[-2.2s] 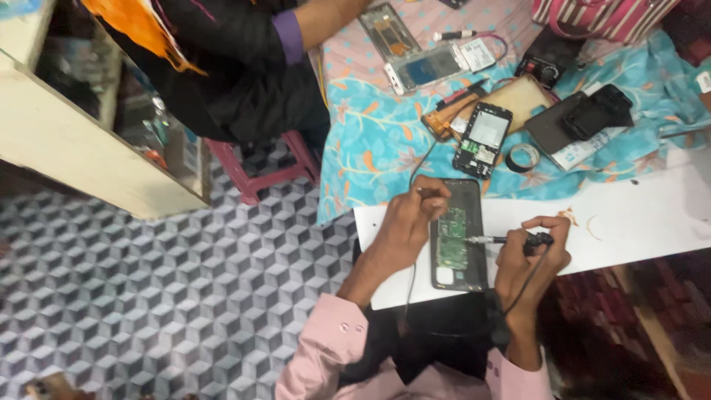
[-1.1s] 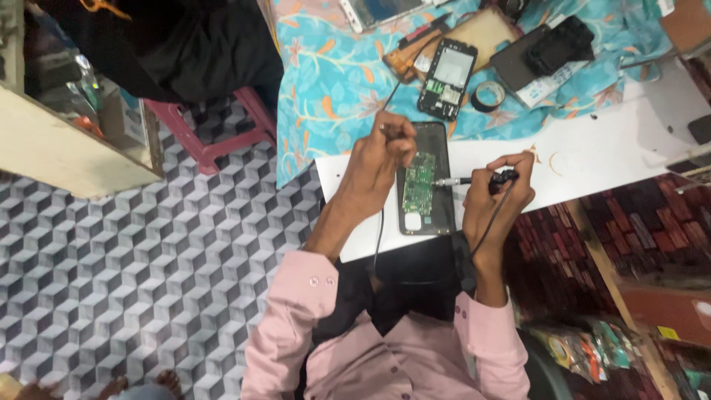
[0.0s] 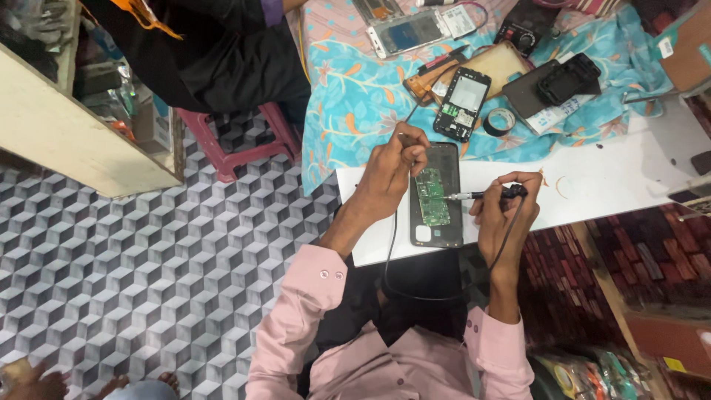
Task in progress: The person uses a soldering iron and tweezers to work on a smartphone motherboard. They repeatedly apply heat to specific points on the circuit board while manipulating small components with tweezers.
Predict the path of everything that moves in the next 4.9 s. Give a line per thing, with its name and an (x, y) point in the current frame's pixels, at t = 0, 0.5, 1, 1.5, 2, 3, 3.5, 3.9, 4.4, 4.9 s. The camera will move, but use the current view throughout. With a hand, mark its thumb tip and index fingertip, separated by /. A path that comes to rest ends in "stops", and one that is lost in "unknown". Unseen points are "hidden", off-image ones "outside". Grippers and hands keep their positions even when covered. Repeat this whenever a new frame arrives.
left hand: (418, 145)/(422, 147) (407, 140)/(414, 140) (420, 134)/(425, 129) (410, 140)/(416, 137) stops

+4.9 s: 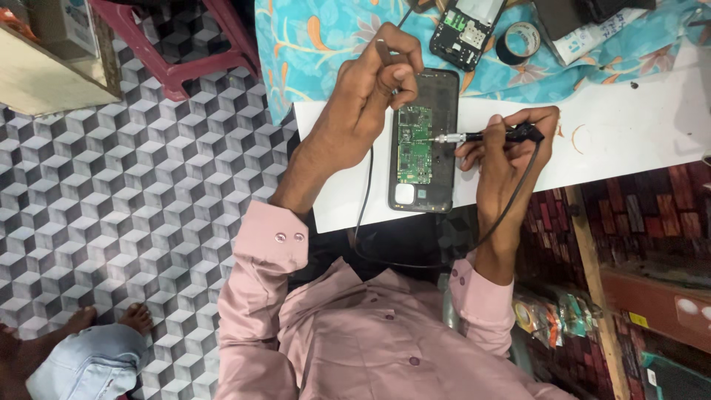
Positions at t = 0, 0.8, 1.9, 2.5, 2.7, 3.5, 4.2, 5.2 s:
metal tweezers: (387, 60) (388, 60) (388, 59) (388, 58) (387, 59) (384, 58) (386, 66) (390, 76)
left hand: (402, 62)/(416, 67) (406, 61)/(413, 73) (403, 59)/(404, 80) (404, 60)/(401, 83) (404, 60)/(399, 83) (400, 61)/(399, 83) (404, 69)/(405, 88) (397, 69)/(413, 82)
right hand: (496, 115)/(510, 122) (496, 116)/(513, 117) (494, 117)/(506, 120) (499, 118)/(510, 118) (495, 118)/(507, 119) (495, 119)/(507, 121) (495, 122)/(524, 118) (506, 128)/(537, 121)

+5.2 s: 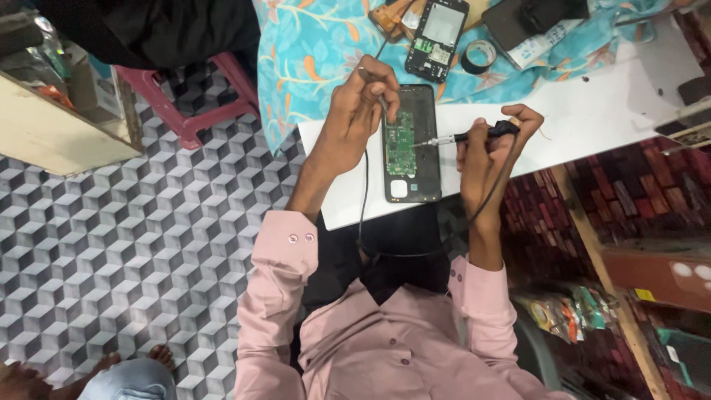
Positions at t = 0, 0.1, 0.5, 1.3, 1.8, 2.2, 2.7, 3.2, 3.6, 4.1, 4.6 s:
black corded soldering iron: (467, 137) (467, 140) (491, 144) (496, 126) (471, 134) (467, 140) (464, 144) (462, 147) (465, 145) (461, 139) (460, 138)
metal tweezers: (373, 84) (374, 86) (358, 80) (352, 67) (348, 60) (359, 77) (363, 79) (361, 84) (357, 82) stops
left hand: (378, 78)/(393, 88) (379, 82)/(394, 90) (373, 72)/(389, 80) (398, 107)/(392, 81) (369, 52)/(353, 10) (378, 75)/(363, 36) (370, 73)/(356, 31) (366, 79)/(360, 40) (365, 77)/(362, 50) (371, 76)/(365, 61) (363, 72)/(365, 58)
right hand: (478, 120)/(502, 110) (477, 124)/(499, 113) (507, 128)/(529, 121) (512, 108)/(523, 109) (469, 113)/(499, 115) (464, 118)/(488, 123) (465, 125)/(485, 124) (466, 131)/(488, 124) (464, 122)/(491, 116) (463, 116)/(488, 113) (458, 116)/(481, 115)

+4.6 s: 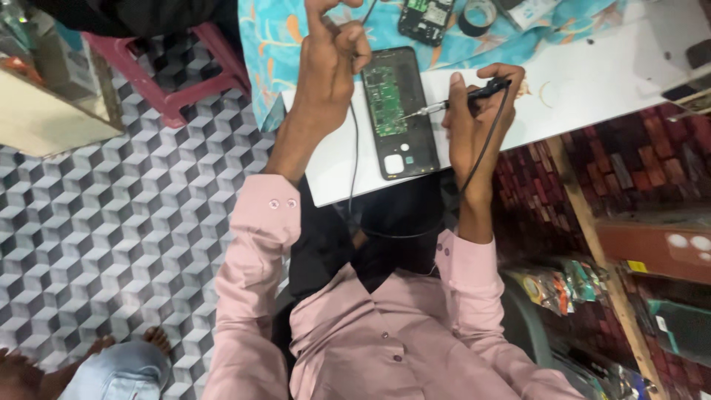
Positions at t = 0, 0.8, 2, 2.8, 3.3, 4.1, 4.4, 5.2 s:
black corded soldering iron: (457, 101) (462, 92) (454, 79) (443, 80) stops
metal tweezers: (339, 32) (339, 33) (330, 29) (323, 23) (328, 23) (326, 16) (332, 10) (344, 25)
left hand: (350, 24)/(352, 7) (358, 32)/(355, 2) (347, 19)/(345, 14) (337, 10)/(337, 11) (343, 10)/(339, 8) outside/(346, 3) outside/(356, 2) (346, 3)/(359, 5)
right hand: (455, 76)/(479, 75) (453, 74)/(489, 74) (441, 63)/(474, 63) (433, 73)/(469, 60) (433, 73)/(473, 63) (429, 77)/(471, 68) stops

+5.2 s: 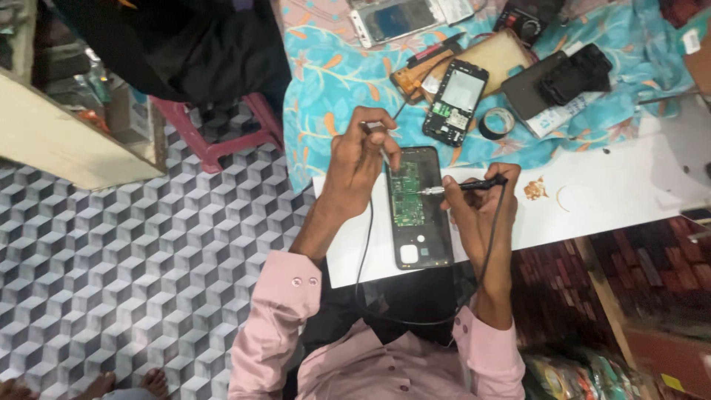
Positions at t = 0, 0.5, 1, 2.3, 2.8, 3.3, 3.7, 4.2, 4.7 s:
left hand: (379, 128)/(391, 124) (379, 126)/(392, 126) (379, 131)/(388, 134) (377, 132)/(385, 137) (374, 136)/(386, 141) (371, 134)/(379, 146) (373, 125)/(381, 139) (377, 127)/(383, 144) (367, 131)/(377, 145)
right hand: (448, 179)/(485, 178) (446, 179)/(485, 179) (450, 180)/(486, 177) (451, 181)/(486, 176) (451, 180)/(485, 177) (448, 179)/(483, 176) (448, 181)/(485, 176) (452, 180)/(486, 176) (465, 177)/(500, 173)

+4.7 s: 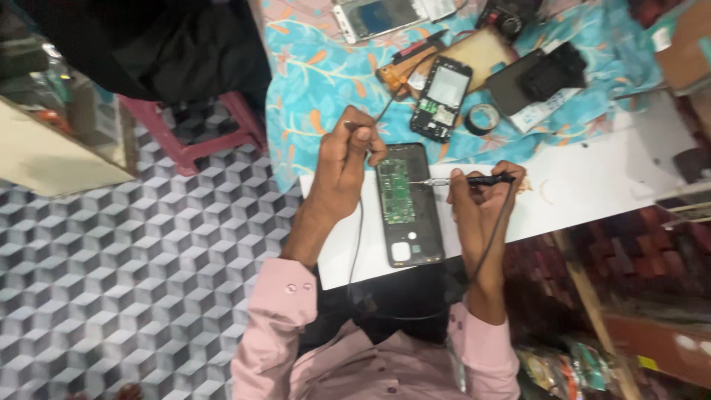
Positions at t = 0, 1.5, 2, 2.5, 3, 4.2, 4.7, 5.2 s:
black corded soldering iron: (463, 181) (455, 185) (457, 184) (457, 183) (457, 184) (465, 208) (475, 217) (487, 194)
left hand: (363, 127)/(372, 141) (373, 133)/(374, 150) (375, 132)/(377, 149) (375, 132)/(377, 150) (376, 129)/(377, 147) (364, 123)/(376, 126) (362, 128)/(370, 113) (368, 124)/(374, 134)
right hand: (456, 173)/(489, 169) (446, 177)/(480, 175) (450, 174)/(483, 172) (449, 173)/(483, 171) (446, 177)/(481, 175) (463, 192)/(491, 188) (483, 204)/(505, 212) (489, 176)/(489, 200)

